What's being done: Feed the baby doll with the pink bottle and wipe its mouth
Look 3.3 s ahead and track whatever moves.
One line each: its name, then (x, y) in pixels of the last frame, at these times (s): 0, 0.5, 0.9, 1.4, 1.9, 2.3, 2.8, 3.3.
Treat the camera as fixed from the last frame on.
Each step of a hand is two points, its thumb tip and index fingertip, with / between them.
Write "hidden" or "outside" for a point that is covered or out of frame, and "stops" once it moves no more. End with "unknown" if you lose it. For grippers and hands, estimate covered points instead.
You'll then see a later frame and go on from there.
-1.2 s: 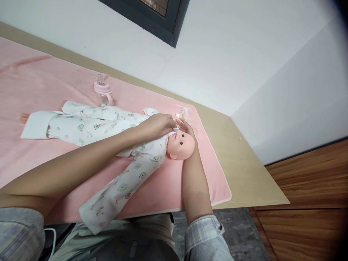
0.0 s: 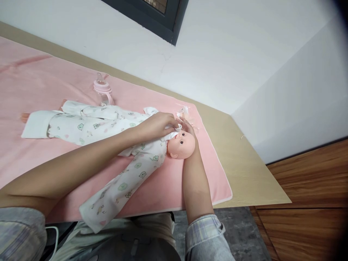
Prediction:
left hand: (174, 128)/(177, 131) (170, 134)/(172, 136) (170, 133)/(170, 135) (170, 129)/(172, 131) (172, 129)/(175, 130) (173, 128)/(176, 130) (174, 131)/(178, 133) (174, 128)/(176, 128)

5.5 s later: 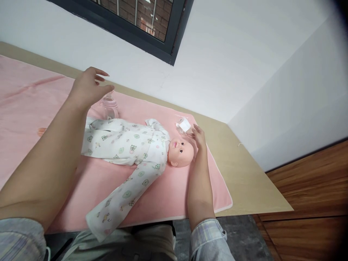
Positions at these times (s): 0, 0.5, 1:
pink baby bottle: (110, 107) (110, 107) (114, 101)
clear bottle cap: (192, 136) (196, 137) (203, 134)
left hand: (113, 87)/(105, 77) (123, 113)/(110, 100) (126, 103)/(115, 93)
right hand: (192, 128)/(192, 123) (192, 137)/(200, 132) (197, 132)/(205, 130)

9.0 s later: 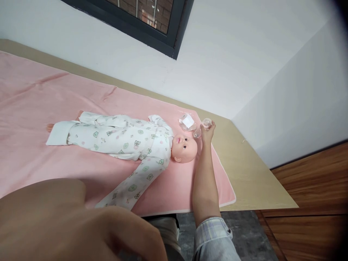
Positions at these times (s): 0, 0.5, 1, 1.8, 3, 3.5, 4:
pink baby bottle: (203, 128) (203, 128) (207, 125) (171, 106) (127, 102) (122, 104) (121, 103)
right hand: (201, 125)/(212, 120) (200, 127)/(211, 122) (205, 123)/(215, 120) (166, 107)/(180, 91) (199, 129)/(206, 126) (194, 136)/(201, 133) (198, 131)/(204, 131)

